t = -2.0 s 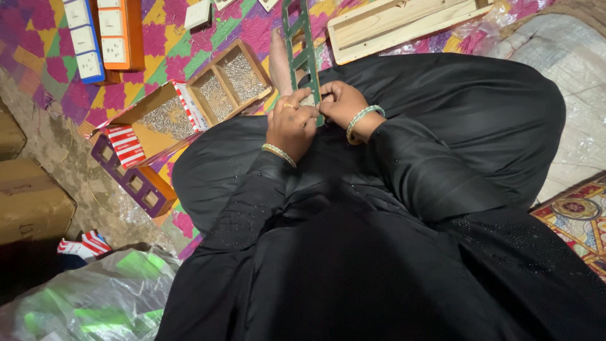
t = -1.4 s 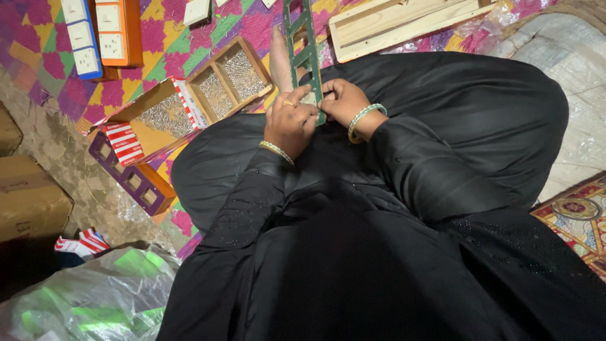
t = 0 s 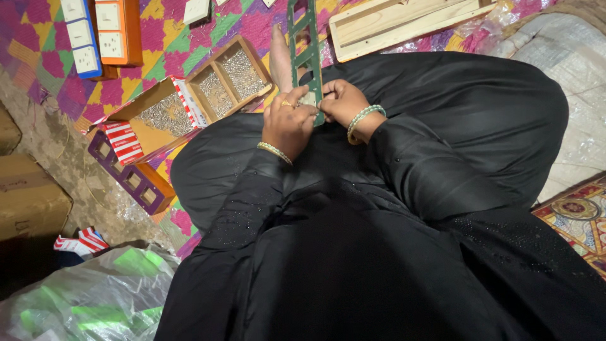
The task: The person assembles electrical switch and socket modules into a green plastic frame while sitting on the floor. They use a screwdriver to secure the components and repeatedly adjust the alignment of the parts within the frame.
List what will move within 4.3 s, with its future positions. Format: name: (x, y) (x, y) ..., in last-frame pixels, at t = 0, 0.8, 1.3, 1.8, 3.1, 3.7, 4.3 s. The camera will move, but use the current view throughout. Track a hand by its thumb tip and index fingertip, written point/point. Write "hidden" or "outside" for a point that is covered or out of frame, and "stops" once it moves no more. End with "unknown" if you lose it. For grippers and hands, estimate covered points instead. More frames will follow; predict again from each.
green plastic frame with socket: (306, 52) (319, 49) (310, 51) (309, 51) (307, 50) (299, 47) (293, 52)
right hand: (319, 103)/(318, 96) (323, 96)/(323, 89) (319, 101)/(320, 91) (319, 100)/(320, 91) (321, 98)/(322, 91) (324, 99)/(322, 90) (334, 93)/(330, 87)

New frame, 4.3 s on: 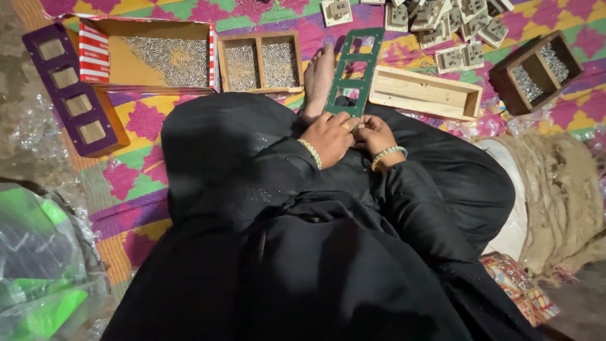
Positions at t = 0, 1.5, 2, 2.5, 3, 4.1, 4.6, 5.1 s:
green plastic frame with socket: (353, 81) (357, 85) (358, 89) (342, 80) (357, 131) (341, 102) (348, 101) (363, 106)
left hand: (349, 145)/(349, 139) (340, 126)/(339, 123) (323, 106)/(318, 104) (316, 94)/(296, 69) (323, 157)/(335, 121) (333, 119)/(332, 75) (335, 132)/(336, 77) (329, 112)/(335, 107)
right hand: (358, 129)/(356, 123) (361, 122)/(354, 106) (365, 124)/(368, 120) (394, 105)/(396, 99) (390, 150)/(376, 136) (424, 109)/(423, 103) (430, 104)/(425, 101) (444, 82)/(439, 81)

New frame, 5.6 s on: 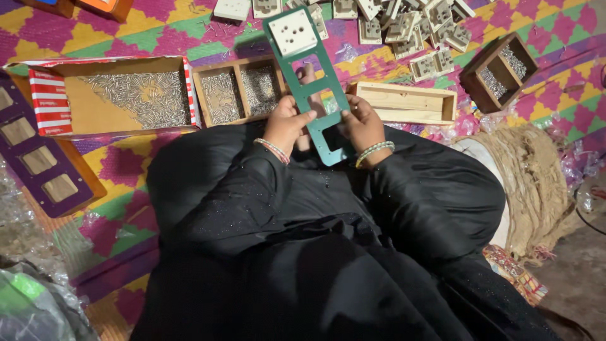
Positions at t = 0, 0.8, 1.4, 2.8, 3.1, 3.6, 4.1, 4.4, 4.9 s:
green plastic frame with socket: (311, 87) (345, 141) (329, 103) (333, 113) (338, 117) (333, 120) (334, 117) (339, 124) (342, 135)
white square switch module: hidden hidden hidden hidden hidden hidden hidden (318, 30) (376, 104)
left hand: (315, 112)/(310, 101) (297, 162)/(320, 107) (303, 143)/(293, 86) (305, 149)/(299, 104) (307, 150)/(306, 108) (315, 161)/(312, 115) (311, 157)/(305, 110) (309, 152)/(309, 111) (311, 166)/(314, 120)
right hand: (342, 112)/(342, 97) (378, 127)/(378, 125) (356, 76)/(359, 64) outside (342, 59)/(341, 58) unknown

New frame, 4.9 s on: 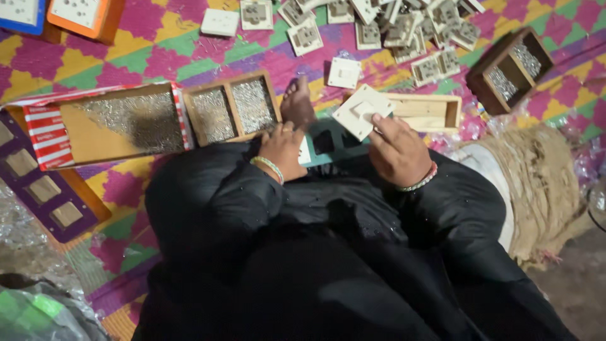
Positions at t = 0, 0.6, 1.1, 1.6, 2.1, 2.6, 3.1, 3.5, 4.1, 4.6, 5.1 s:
green plastic frame with socket: (333, 138) (345, 130) (341, 110) (340, 121) (337, 123) (332, 132) (329, 138) (330, 135) (333, 121) (311, 115) (311, 115)
white square switch module: (364, 112) (358, 157) (361, 156) (358, 164) (357, 165) (362, 160) (366, 158) (364, 153) (348, 165) (261, 240) (255, 223)
left hand: (303, 171)/(305, 124) (310, 178)/(311, 134) (308, 166)/(302, 123) (310, 173)/(309, 130) (311, 174)/(309, 129) (309, 179)/(310, 134) (310, 186)/(310, 138) (313, 187)/(305, 139) (325, 175)/(315, 148) (249, 242)/(247, 231) (111, 220)/(96, 214)
right hand: (373, 146)/(371, 130) (369, 190)/(366, 174) (370, 192)/(366, 180) (369, 166)/(384, 150) (374, 162)/(382, 149) (382, 158)/(391, 149) (385, 157)/(395, 151) (383, 153)/(394, 148) (366, 166)/(381, 159) (272, 244)/(261, 221) (261, 226)/(250, 217)

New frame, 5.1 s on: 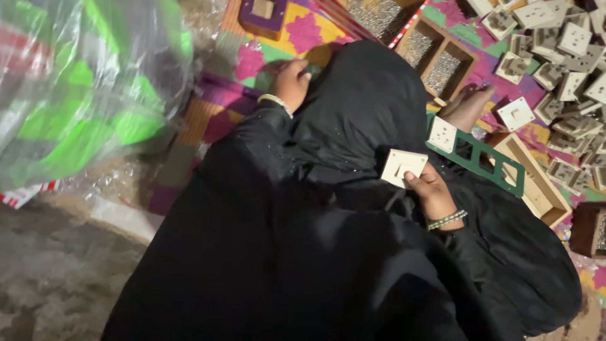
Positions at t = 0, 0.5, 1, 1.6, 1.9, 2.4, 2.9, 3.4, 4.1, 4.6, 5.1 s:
white square switch module: (403, 169) (406, 150) (413, 144) (416, 146) (417, 146) (414, 148) (412, 143) (366, 131) (320, 154) (307, 160) (301, 158)
yellow-handled screwdriver: hidden hidden hidden hidden hidden hidden (305, 48) (271, 47) (272, 174) (274, 175) (282, 169)
red-and-white cardboard box of screws: (371, 15) (371, 15) (371, 15) (371, 15) outside outside stops
left hand: (309, 72)/(305, 60) (324, 54)/(324, 45) (326, 61)/(327, 53) (340, 60)/(343, 53) (342, 34)/(344, 25) (346, 52)/(350, 47) (302, 55)/(301, 49) (271, 58)/(274, 52) (275, 180)/(277, 168) (277, 180)/(277, 167) (282, 177)/(281, 170)
right hand: (408, 174)/(402, 162) (411, 152)/(404, 142) (422, 144)/(411, 136) (425, 145)/(412, 139) (426, 145)/(413, 139) (423, 146)/(409, 142) (422, 143)/(411, 135) (371, 135)/(370, 124) (315, 172)/(326, 156) (306, 177)/(324, 154) (305, 173)/(320, 149)

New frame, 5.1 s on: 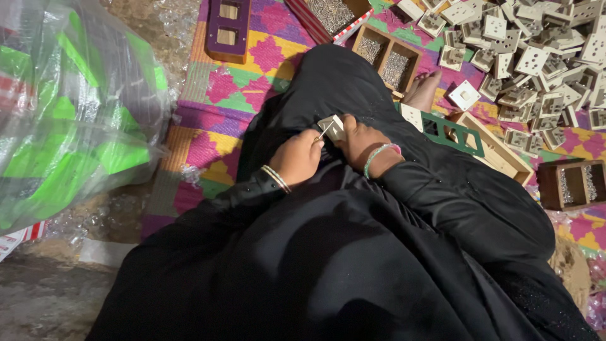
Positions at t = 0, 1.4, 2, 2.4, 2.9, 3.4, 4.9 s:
white square switch module: (331, 128) (362, 114) (355, 111) (340, 136) (343, 124) stops
yellow-handled screwdriver: (319, 137) (316, 124) (319, 120) (316, 115) (318, 126) (322, 131) (317, 147)
left hand: (321, 143)/(316, 141) (326, 129)/(317, 125) (332, 129)/(329, 122) (327, 124)/(326, 116) (320, 131)/(324, 118) (322, 133)/(320, 124) (319, 150)/(317, 128)
right hand: (338, 141)/(348, 117) (363, 116)/(357, 108) (366, 113)/(347, 108) (342, 142)/(343, 128) (345, 134)/(354, 119) (340, 137)/(352, 119) (342, 127)/(355, 118)

